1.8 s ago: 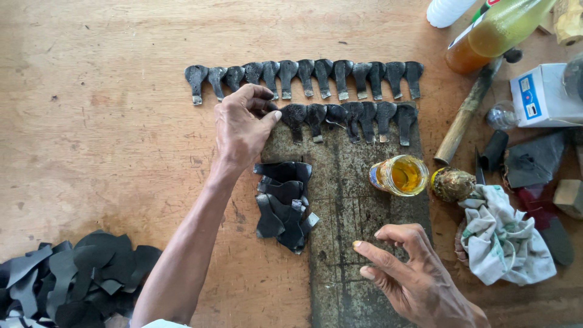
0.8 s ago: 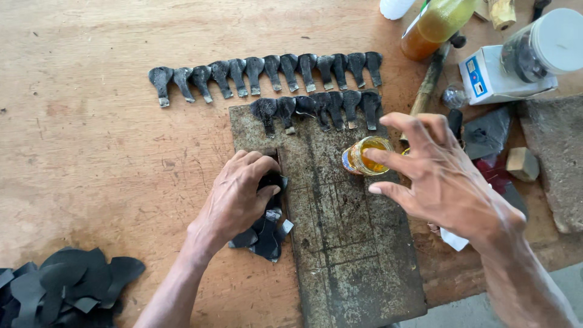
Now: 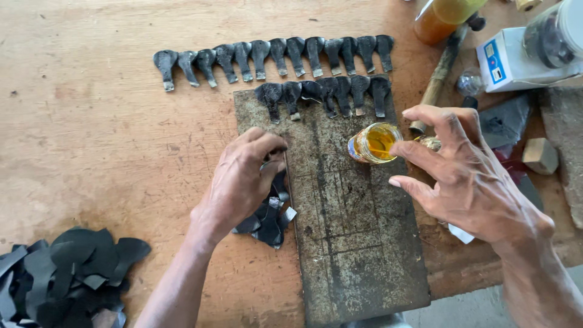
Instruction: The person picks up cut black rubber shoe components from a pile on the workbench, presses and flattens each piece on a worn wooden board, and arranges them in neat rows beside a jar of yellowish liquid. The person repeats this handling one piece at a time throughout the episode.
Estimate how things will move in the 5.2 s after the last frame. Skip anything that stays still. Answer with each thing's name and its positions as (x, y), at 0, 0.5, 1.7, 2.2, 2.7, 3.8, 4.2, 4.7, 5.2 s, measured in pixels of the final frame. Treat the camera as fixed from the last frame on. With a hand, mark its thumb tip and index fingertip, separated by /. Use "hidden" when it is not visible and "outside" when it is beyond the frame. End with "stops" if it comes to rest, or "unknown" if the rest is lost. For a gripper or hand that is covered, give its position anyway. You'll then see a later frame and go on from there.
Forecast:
black flared rubber shoe piece: (275, 164) (305, 182) (337, 188) stops
left hand: (282, 168)/(281, 148) (294, 174)/(296, 172) (323, 186)/(324, 174) (325, 183)/(325, 160) stops
right hand: (394, 194)/(398, 155) (460, 203)/(513, 169) (348, 244)/(334, 206) (354, 242)/(335, 213) (353, 230)/(336, 196) (354, 241)/(336, 210) (355, 244)/(333, 215) (359, 249)/(341, 216) (350, 218)/(336, 183)

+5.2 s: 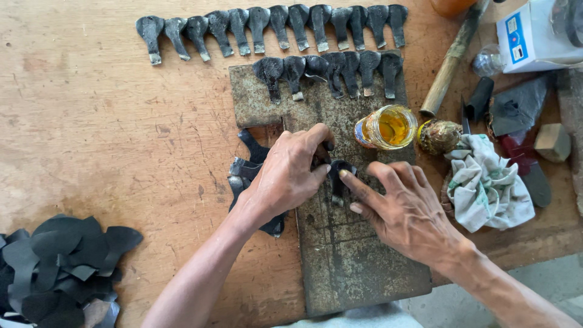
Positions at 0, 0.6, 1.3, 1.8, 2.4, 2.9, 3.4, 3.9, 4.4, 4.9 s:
black flared rubber shoe piece: (340, 175) (340, 175) (251, 92) (249, 77) stops
black flared rubber shoe piece: hidden hidden (254, 171) (254, 171) (266, 170) (263, 170) (262, 172) (311, 180) (336, 183) (330, 184)
left hand: (327, 166)/(326, 148) (327, 166)/(331, 150) (232, 88)/(225, 69) (228, 70)/(224, 55) (263, 167)/(268, 149) (260, 185)/(263, 159) (257, 182)/(258, 164) (296, 173)/(301, 168) (324, 170)/(330, 157) (320, 174)/(326, 160)
right hand: (354, 207)/(341, 171) (358, 235)/(340, 206) (347, 235)/(335, 206) (353, 214)/(357, 153) (332, 220)/(326, 175) (405, 194)/(412, 143) (382, 173)/(385, 137) (405, 181)/(411, 141) (396, 238)/(400, 197) (343, 221)/(335, 179)

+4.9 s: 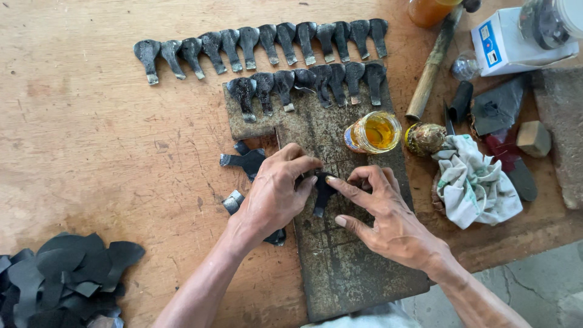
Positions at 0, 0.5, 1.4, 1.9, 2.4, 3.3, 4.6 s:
black flared rubber shoe piece: (323, 189) (326, 188) (324, 187) (325, 186) (327, 184) (326, 185) (234, 130)
left hand: (314, 179)/(319, 166) (312, 178)/(315, 171) (313, 176)/(305, 164) (314, 178)/(306, 163) (316, 177)/(307, 162) (315, 177)/(307, 162) (213, 132)/(197, 97)
right hand: (338, 225)/(329, 184) (338, 237)/(320, 206) (346, 237)/(320, 213) (345, 213)/(330, 183) (340, 231)/(323, 195) (346, 246)/(326, 215) (335, 235)/(322, 209)

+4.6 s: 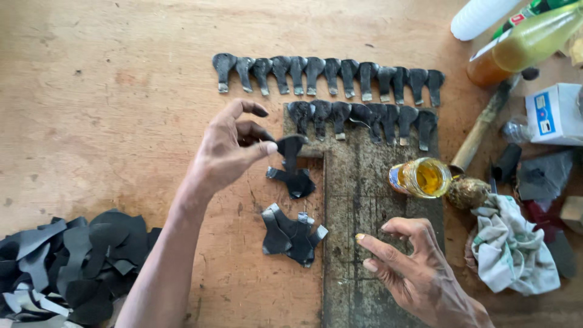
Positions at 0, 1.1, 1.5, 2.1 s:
black flared rubber shoe piece: (291, 149) (283, 114) stops
black flared rubber shoe piece: (296, 182) (296, 182) (301, 190) (342, 200)
left hand: (272, 146)/(264, 113) (268, 114)/(262, 95) (286, 187)/(301, 173) (328, 198)/(336, 186)
right hand: (366, 267)/(360, 240) (366, 272)/(361, 244) (371, 276)/(366, 245) (428, 237)/(436, 189)

